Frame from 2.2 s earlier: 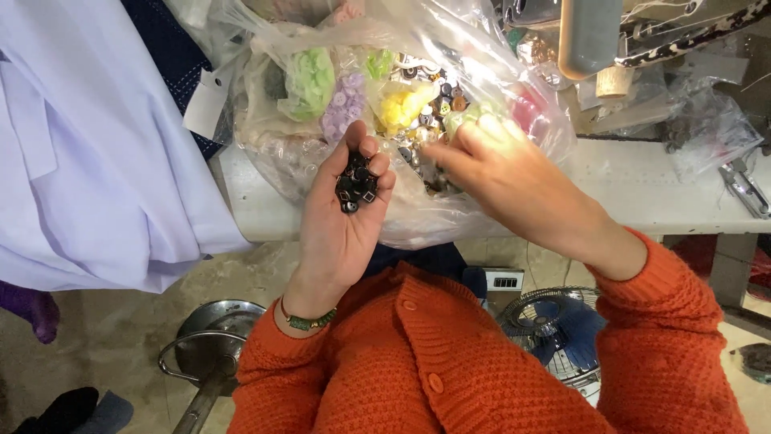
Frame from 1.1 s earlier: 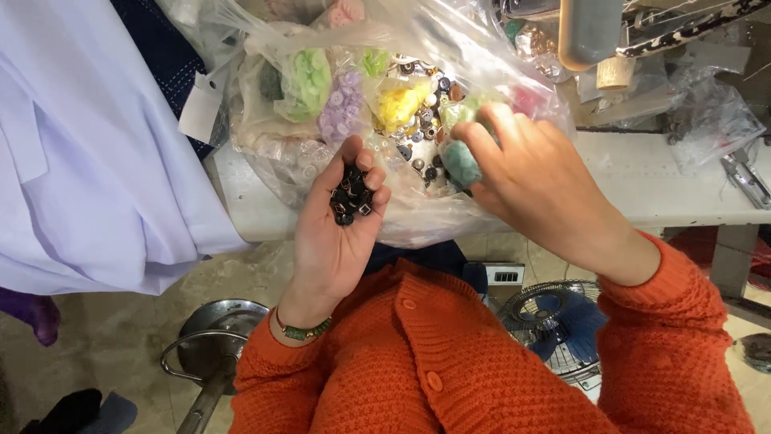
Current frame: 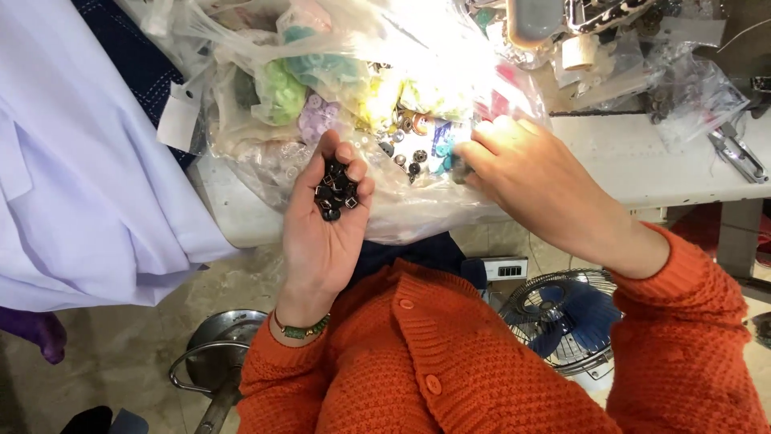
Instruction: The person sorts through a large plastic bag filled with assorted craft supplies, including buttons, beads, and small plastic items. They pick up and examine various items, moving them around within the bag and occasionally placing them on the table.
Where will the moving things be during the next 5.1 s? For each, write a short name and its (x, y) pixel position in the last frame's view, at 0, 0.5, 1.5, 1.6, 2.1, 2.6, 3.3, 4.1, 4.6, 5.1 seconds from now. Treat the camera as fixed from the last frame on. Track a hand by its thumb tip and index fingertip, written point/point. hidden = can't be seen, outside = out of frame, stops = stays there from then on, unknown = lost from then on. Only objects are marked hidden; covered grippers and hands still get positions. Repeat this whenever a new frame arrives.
handful of black buttons: (335, 190) (336, 192) (341, 193) (339, 192) (338, 194) (333, 192) (332, 190) (336, 191) (322, 199) (305, 195)
packet of teal buttons: (323, 60) (323, 60) (323, 60) (323, 60) (323, 60) (323, 60) (323, 60) (323, 60) (323, 60) (420, 57)
packet of olive-green buttons: (431, 94) (436, 164) (444, 150) (444, 150) (444, 150) hidden hidden hidden hidden hidden
left hand: (321, 161)/(333, 138) (321, 161)/(335, 140) (329, 164)/(341, 142) (327, 164)/(339, 142) (318, 160)/(338, 150) (310, 142)/(333, 164) (311, 140)/(327, 160) (313, 144)/(329, 163) (301, 149)/(315, 166) (279, 149)/(291, 162)
right hand: (468, 171)/(470, 163) (444, 160)/(446, 162) (471, 87)/(467, 86) (490, 93)/(470, 61) (479, 157)/(471, 140) (463, 94)/(466, 85) (462, 61)/(450, 47) (449, 65)/(445, 60) (435, 100)/(431, 79) (430, 97)/(410, 87)

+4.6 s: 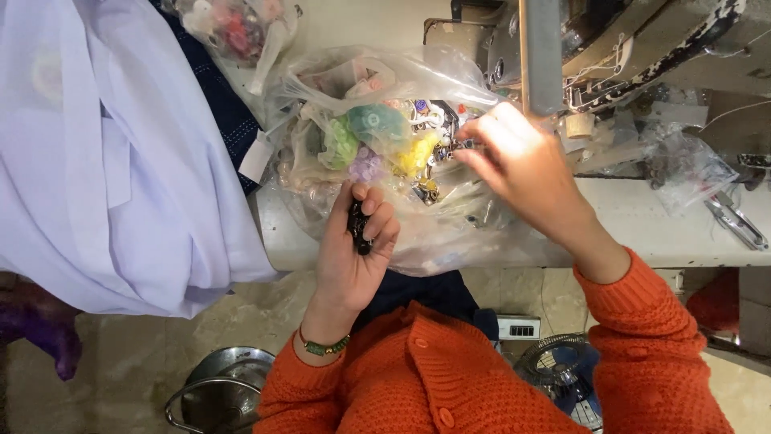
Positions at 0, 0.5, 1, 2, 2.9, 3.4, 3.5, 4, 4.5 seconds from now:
handful of black buttons: (359, 227) (345, 223) (350, 223) (360, 214) (359, 209) (356, 213) (353, 210) (363, 212) (362, 213)
packet of teal buttons: (376, 123) (449, 119) (465, 118) stops
packet of yellow buttons: (417, 154) hidden hidden hidden hidden hidden (388, 143) (386, 143) (411, 185)
packet of light green buttons: (339, 143) (339, 143) (339, 143) (339, 143) (339, 143) (363, 151) hidden hidden hidden
left hand: (346, 185)/(357, 199) (328, 183)/(338, 194) (336, 183)/(345, 194) (342, 185)/(357, 171) (344, 185)/(353, 171) (338, 186)/(346, 178) (334, 187)/(342, 177) (344, 187)/(352, 177) (344, 185)/(352, 173)
right hand: (460, 153)/(457, 137) (455, 151)/(439, 142) (424, 155)/(424, 154) (368, 191)/(373, 179) (479, 185)/(475, 170) (385, 152)/(349, 136) (424, 180)/(399, 167) (435, 175)/(405, 145) (440, 193)/(438, 181)

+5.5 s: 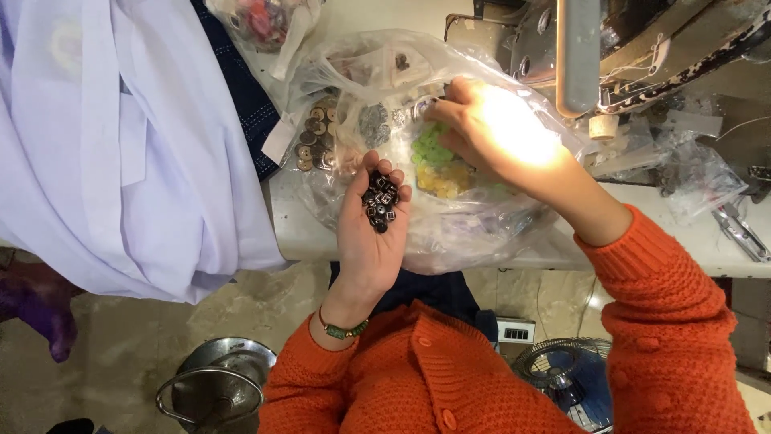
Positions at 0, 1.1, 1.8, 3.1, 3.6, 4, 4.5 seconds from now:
handful of black buttons: (379, 200) (378, 201) (380, 224) (354, 268) (390, 291) (367, 281) (364, 286)
packet of yellow buttons: (443, 180) (443, 180) (443, 180) (443, 180) (443, 180) (443, 180) (415, 97)
left hand: (366, 172)/(374, 159) (365, 173)/(375, 155) (363, 182)/(376, 192) (341, 224)/(361, 233) (392, 237)/(426, 244) (366, 233)/(395, 218) (362, 239)/(391, 221)
right hand: (451, 133)/(433, 118) (449, 88)/(424, 68) (460, 166)/(449, 142) (436, 221)/(426, 200) (432, 289)/(432, 299) (438, 271)/(411, 252) (416, 153)/(402, 146)

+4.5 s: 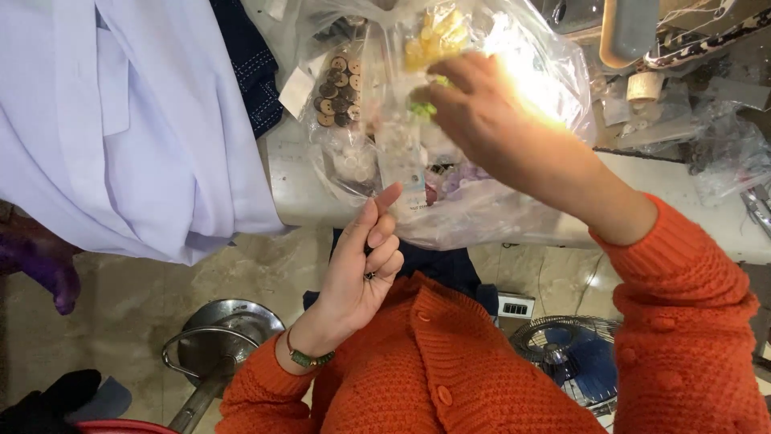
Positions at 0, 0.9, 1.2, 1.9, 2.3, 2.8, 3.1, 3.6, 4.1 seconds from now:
handful of black buttons: (367, 256) (363, 262) (366, 263) (367, 270) (363, 224) (345, 249) (384, 196) (377, 204) (390, 212)
packet of lilac buttons: (464, 178) (464, 178) (464, 178) (464, 178) hidden hidden hidden (472, 186) (398, 78)
packet of brown wooden buttons: (339, 92) (339, 92) (339, 92) (339, 92) (361, 74) (378, 47) stops
left hand: (367, 205)/(400, 188) (360, 211)/(390, 207) (362, 212)/(394, 205) (365, 219)/(398, 210) (362, 175)/(391, 157) (349, 194)/(381, 177) (397, 143)/(435, 129) (410, 192)/(431, 190) (424, 201)/(418, 227)
right hand: (430, 114)/(415, 104) (448, 107)/(455, 114) (473, 92)/(486, 101) (505, 49)/(508, 8) (406, 129)/(389, 124) (442, 163)/(440, 145) (475, 226)/(464, 197) (483, 203)/(486, 173) (406, 91)/(400, 67)

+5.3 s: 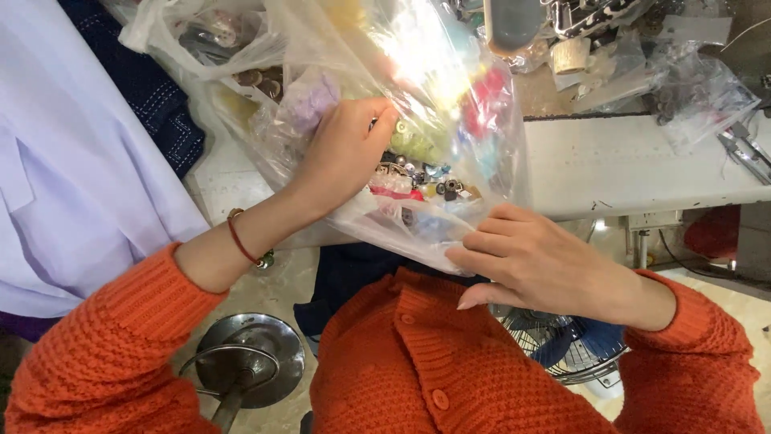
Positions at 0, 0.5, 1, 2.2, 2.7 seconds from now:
large clear plastic bag: (379, 127) (393, 129) (371, 128) (330, 98) (331, 101)
left hand: (386, 111)/(361, 133) (421, 200)/(388, 222) (385, 167)/(382, 173) (396, 175)/(408, 168) (304, 139)/(332, 122)
right hand: (455, 306)/(458, 261) (468, 296)/(463, 248) (471, 278)/(467, 233) (444, 165)/(434, 155) (428, 156)/(430, 158)

